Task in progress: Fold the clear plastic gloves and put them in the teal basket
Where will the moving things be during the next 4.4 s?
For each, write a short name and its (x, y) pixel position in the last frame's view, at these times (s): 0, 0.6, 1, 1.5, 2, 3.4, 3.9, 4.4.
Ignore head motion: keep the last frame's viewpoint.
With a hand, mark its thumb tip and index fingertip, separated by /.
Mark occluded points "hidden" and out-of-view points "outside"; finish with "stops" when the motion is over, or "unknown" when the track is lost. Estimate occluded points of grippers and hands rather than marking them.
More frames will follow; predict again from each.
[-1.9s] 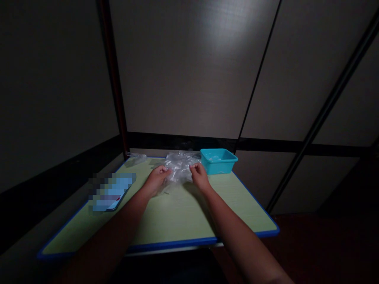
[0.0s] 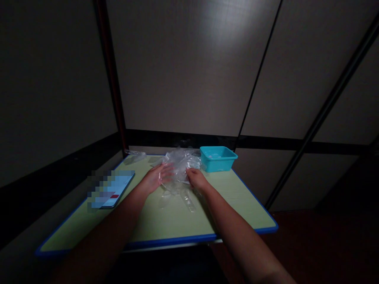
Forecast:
clear plastic glove: (177, 180) (174, 182) (178, 176) (176, 175) (169, 176) (182, 197) (175, 205) (181, 214)
left hand: (165, 162)/(171, 164) (167, 164)/(176, 160) (161, 164)/(168, 160) (151, 162)/(156, 158) (155, 162)/(163, 159) (171, 180)/(172, 178) (174, 174)/(172, 168) (186, 211)/(189, 186)
right hand: (185, 168)/(185, 176) (178, 174)/(177, 170) (194, 161)/(192, 168) (203, 159)/(200, 165) (190, 167)/(184, 171) (196, 165)/(195, 170) (190, 188)/(196, 188) (198, 175)/(199, 178)

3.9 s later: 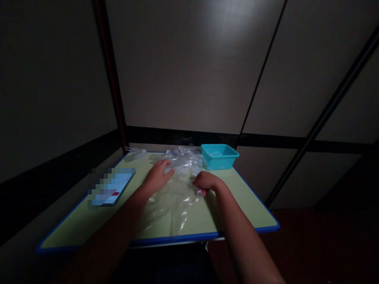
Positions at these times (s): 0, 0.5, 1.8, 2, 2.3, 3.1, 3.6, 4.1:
clear plastic glove: (176, 202) (182, 210) (177, 207) (175, 203) (169, 201) (168, 201) (174, 195) (178, 194)
left hand: (175, 171)/(173, 165) (187, 208)/(190, 183) (179, 182)/(175, 190) (179, 178)/(176, 185) (176, 168)/(175, 177) (167, 157)/(173, 173) (179, 172)/(179, 179) (182, 191)/(181, 184)
right hand: (191, 185)/(197, 186) (198, 172)/(200, 175) (183, 180)/(181, 187) (181, 185)/(182, 192) (185, 196)/(181, 205) (188, 218)/(181, 218) (183, 202)/(180, 203) (180, 187)/(183, 192)

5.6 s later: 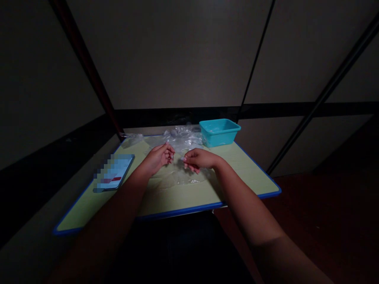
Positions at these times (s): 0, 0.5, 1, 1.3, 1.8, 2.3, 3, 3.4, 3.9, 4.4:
left hand: (170, 143)/(173, 151) (180, 155)/(181, 165) (157, 141)/(160, 148) (162, 153)/(161, 154) (162, 156)/(161, 156) (163, 148)/(160, 148) (163, 157)/(166, 153) (163, 157)/(167, 155) (164, 157)/(168, 156) (165, 158)/(170, 156)
right hand: (181, 161)/(186, 168) (180, 173)/(192, 180) (183, 169)/(185, 173) (192, 155)/(195, 156) (194, 161)/(196, 158) (191, 160)/(195, 157) (194, 159)/(192, 161) (195, 162)/(193, 159) (198, 159)/(194, 158) (198, 161)/(194, 160)

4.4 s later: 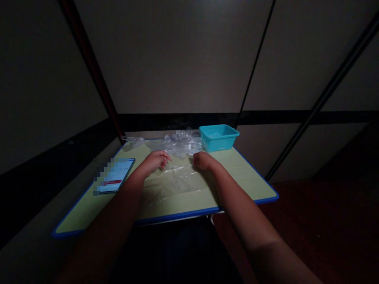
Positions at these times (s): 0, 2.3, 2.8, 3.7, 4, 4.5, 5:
left hand: (165, 162)/(170, 160) (174, 167)/(168, 169) stops
right hand: (197, 165)/(194, 165) (192, 159)/(196, 156) (195, 158)/(200, 158) (200, 163)/(197, 162) (202, 162)/(199, 159) (198, 159)/(198, 158) (202, 160)/(199, 158)

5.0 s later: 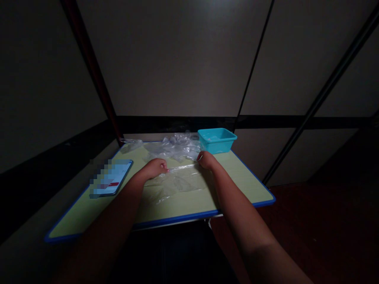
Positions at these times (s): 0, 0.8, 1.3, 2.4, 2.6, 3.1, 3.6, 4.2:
left hand: (170, 171)/(165, 171) (169, 171)/(166, 170) (170, 171)/(166, 170) (169, 171)/(167, 170) (169, 172)/(167, 170) (169, 171)/(166, 170) (168, 170)/(164, 170) (163, 168)/(157, 168)
right hand: (200, 163)/(197, 161) (199, 161)/(197, 159) (190, 158)/(189, 160) (187, 161)/(188, 163) (187, 163)/(189, 166) (190, 162)/(192, 163) (191, 163)/(196, 162) (190, 165)/(196, 160)

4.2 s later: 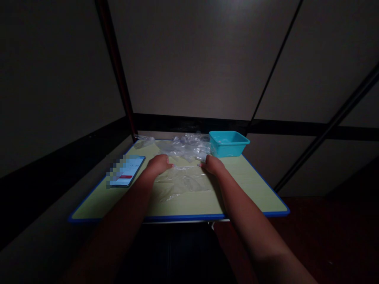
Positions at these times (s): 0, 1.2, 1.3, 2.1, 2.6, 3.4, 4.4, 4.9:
left hand: (173, 166)/(168, 165) (183, 169)/(187, 165) (182, 170)/(187, 166) (183, 171)/(185, 168) (183, 171)/(185, 168) (183, 171)/(186, 169) (182, 169)/(187, 164) (179, 164)/(184, 164)
right hand: (199, 166)/(205, 162) (202, 162)/(207, 160) (210, 154)/(211, 157) (207, 161)/(211, 164) (207, 163)/(209, 165) (207, 166)/(209, 165) (199, 163)/(202, 166) (199, 163)/(202, 165)

